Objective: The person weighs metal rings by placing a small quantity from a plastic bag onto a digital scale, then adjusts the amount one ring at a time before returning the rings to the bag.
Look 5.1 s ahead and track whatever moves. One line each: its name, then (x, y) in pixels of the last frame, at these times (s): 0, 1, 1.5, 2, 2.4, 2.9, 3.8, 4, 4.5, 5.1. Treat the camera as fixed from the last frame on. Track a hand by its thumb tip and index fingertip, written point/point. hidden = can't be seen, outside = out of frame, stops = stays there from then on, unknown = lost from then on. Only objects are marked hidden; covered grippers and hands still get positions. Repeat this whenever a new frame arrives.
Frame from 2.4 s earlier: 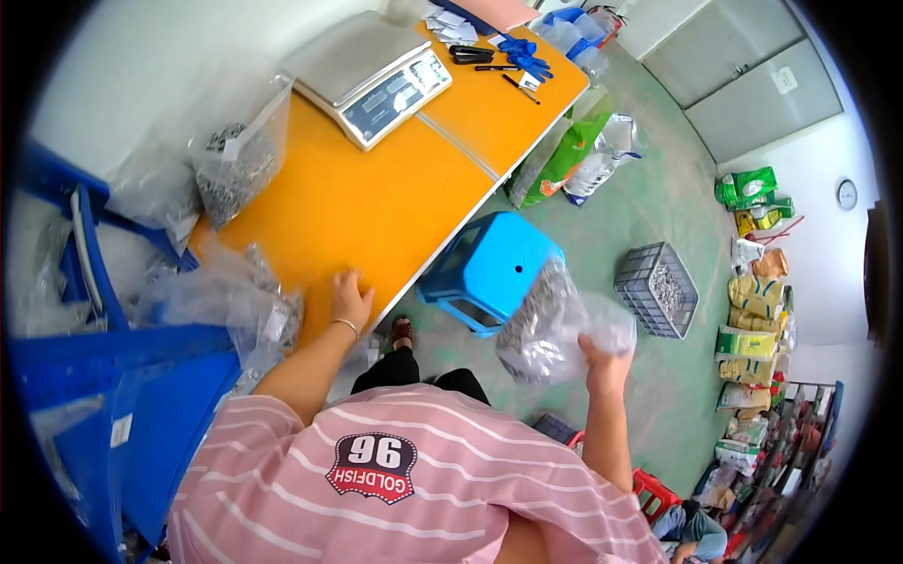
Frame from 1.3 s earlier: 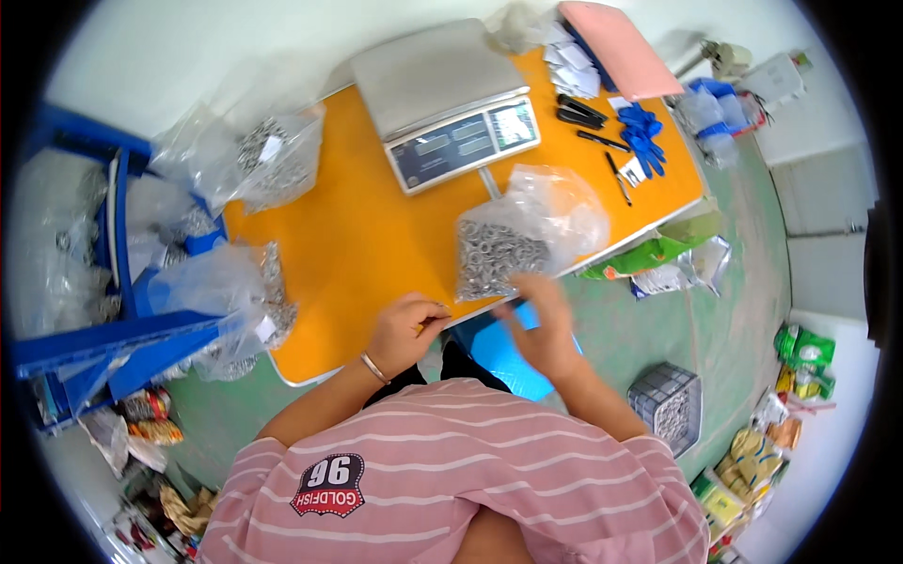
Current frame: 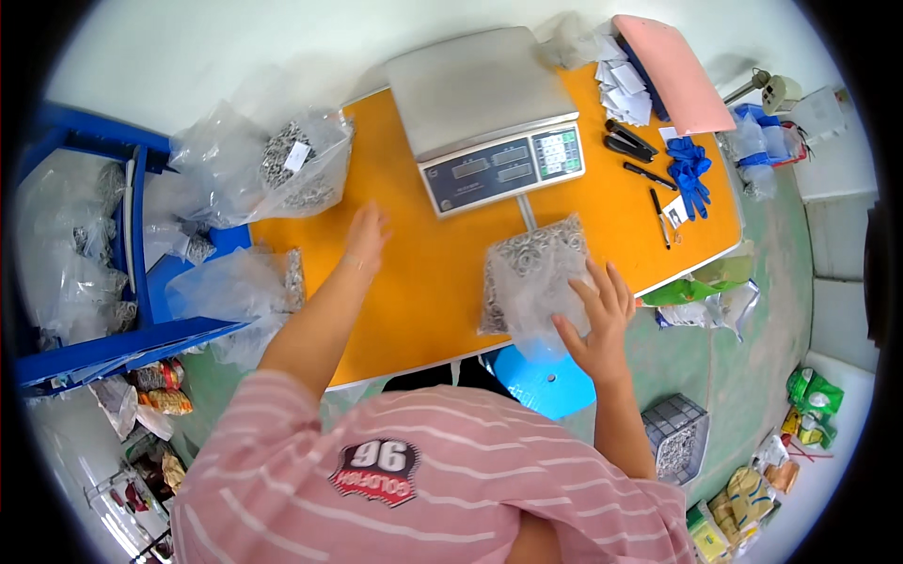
clear plastic bag of metal rings: (535, 282) (522, 274) (532, 276) (543, 284) (551, 283) (562, 287) (551, 286) (551, 287) (558, 281) (553, 295)
left hand: (372, 203)/(377, 205) (414, 139)/(425, 136) (412, 143)/(432, 140) (411, 141)/(428, 136) (406, 137)/(425, 133) (397, 139)/(414, 134) (509, 293)/(510, 265) (518, 288)/(526, 265) (528, 322)/(538, 291) (524, 293)/(530, 255)
right hand: (567, 319)/(584, 284) (549, 360)/(547, 351) (554, 355)/(554, 346) (559, 369)/(561, 361) (559, 371)/(563, 362) (548, 361)/(556, 351) (498, 348)/(508, 311) (537, 332)/(546, 319) (511, 296)/(519, 275) (561, 273)/(551, 264)

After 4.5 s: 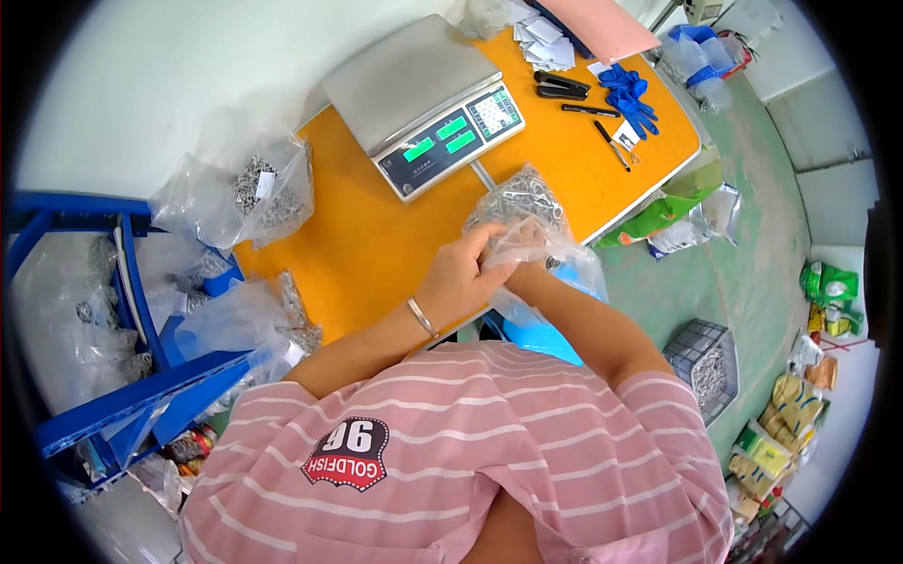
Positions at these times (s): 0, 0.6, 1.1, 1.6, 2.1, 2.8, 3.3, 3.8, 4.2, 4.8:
clear plastic bag of metal rings: (528, 226) (525, 237) (519, 236) (444, 274) (435, 268) (435, 269) (438, 264) stops
handful of metal rings: hidden hidden hidden hidden (456, 282) (477, 268) (482, 272) (482, 281) (485, 290) (491, 290)
left hand: (502, 260)/(503, 230) (490, 235)/(486, 201) (480, 309)/(485, 261) (369, 291)/(381, 230) (419, 326)/(383, 266) (416, 345)/(405, 281) (416, 336)/(410, 276) stops
right hand: (490, 253)/(493, 233) (524, 213)/(514, 209) (515, 239)/(509, 244) (424, 264)/(420, 268) (439, 247)/(436, 256) (490, 239)/(457, 234) (494, 243)/(466, 232) (483, 248)/(470, 251) (483, 255)/(470, 262) (489, 252)/(476, 266)

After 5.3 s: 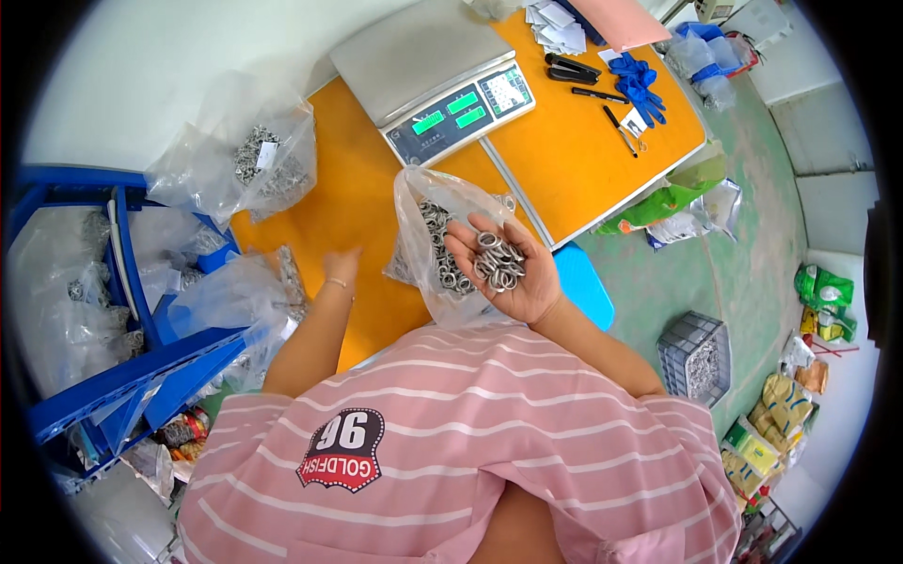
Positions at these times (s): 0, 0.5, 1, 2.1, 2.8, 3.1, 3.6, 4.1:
handful of metal rings: (498, 262) (509, 275) (591, 262) (562, 43) (448, 18) (415, 37) (418, 54) (418, 62)
left hand: (359, 241)/(350, 242) (410, 220)/(392, 229) (414, 211)/(394, 222) (411, 219)/(353, 243) (412, 223)/(344, 250) (413, 221)/(344, 249) unknown
right hand: (506, 222)/(473, 214) (512, 239)/(492, 252) (608, 226)/(589, 246) (570, 14)/(554, 15) outside/(432, 7) (404, 35)/(407, 34) (425, 63)/(421, 36) (454, 44)/(446, 34)

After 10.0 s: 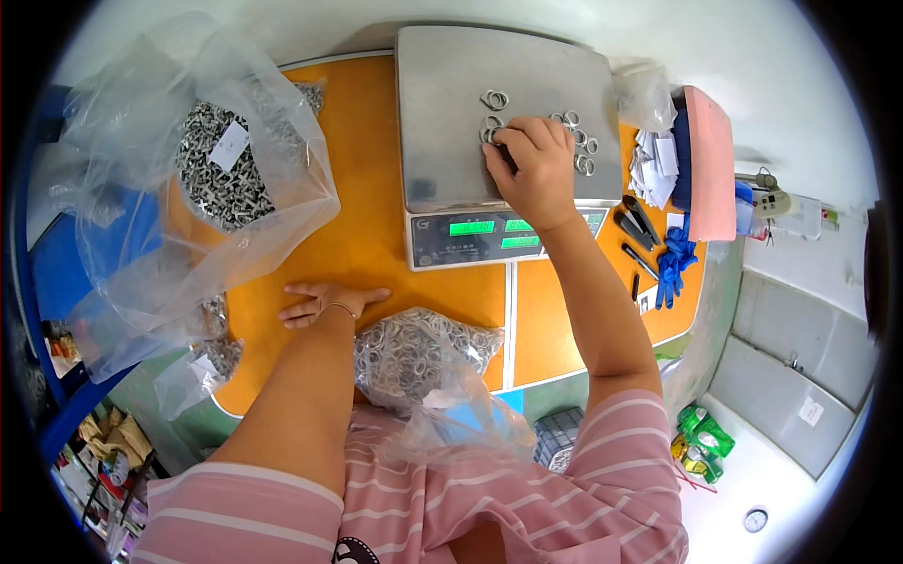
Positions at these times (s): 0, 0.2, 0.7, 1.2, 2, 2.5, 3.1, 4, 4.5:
handful of metal rings: (550, 135) (541, 133) (549, 151) (549, 151) (549, 151) (549, 151) (549, 151) (508, 97) (518, 103)
single metal ring: (498, 100) (498, 99) (566, 411) hidden hidden hidden hidden hidden hidden
right hand: (492, 149)/(500, 139) (495, 136)/(508, 120) (551, 416)/(535, 412) (475, 449)/(453, 429) (558, 341)/(547, 331) (463, 426)/(455, 418) (463, 440)/(454, 436) (485, 98)/(528, 70) (597, 238)/(598, 225)

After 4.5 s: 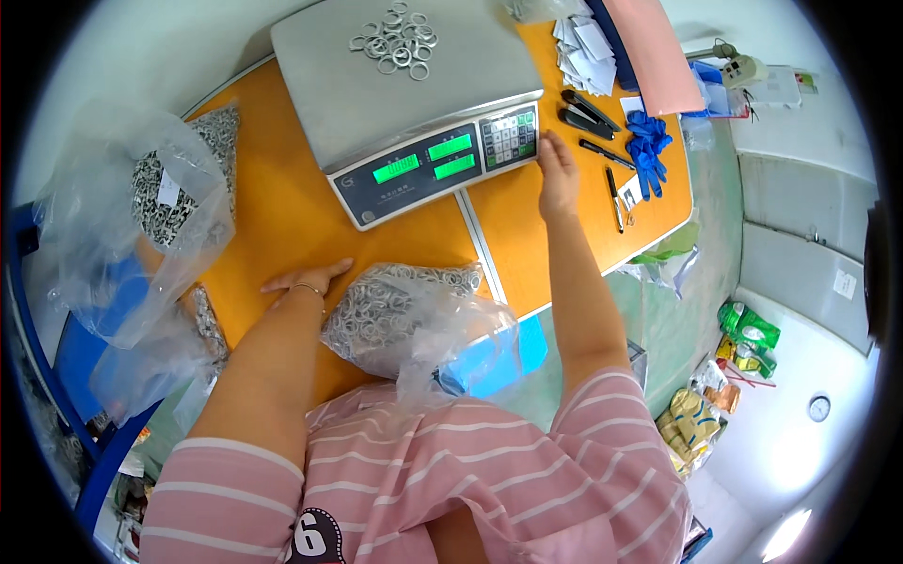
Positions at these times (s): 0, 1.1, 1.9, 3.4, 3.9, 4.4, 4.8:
left hand: (349, 269)/(266, 280) (346, 260)/(267, 291) (350, 260)/(268, 288) (349, 264)/(270, 283) (294, 197)/(289, 185) (309, 137)/(339, 126) (314, 145)/(334, 134)
right hand: (545, 142)/(545, 130) (496, 158)/(526, 135) (523, 115)/(518, 117) (384, 258)/(374, 247) (457, 158)/(480, 113) (359, 52)/(368, 22) (383, 45)/(390, 44)

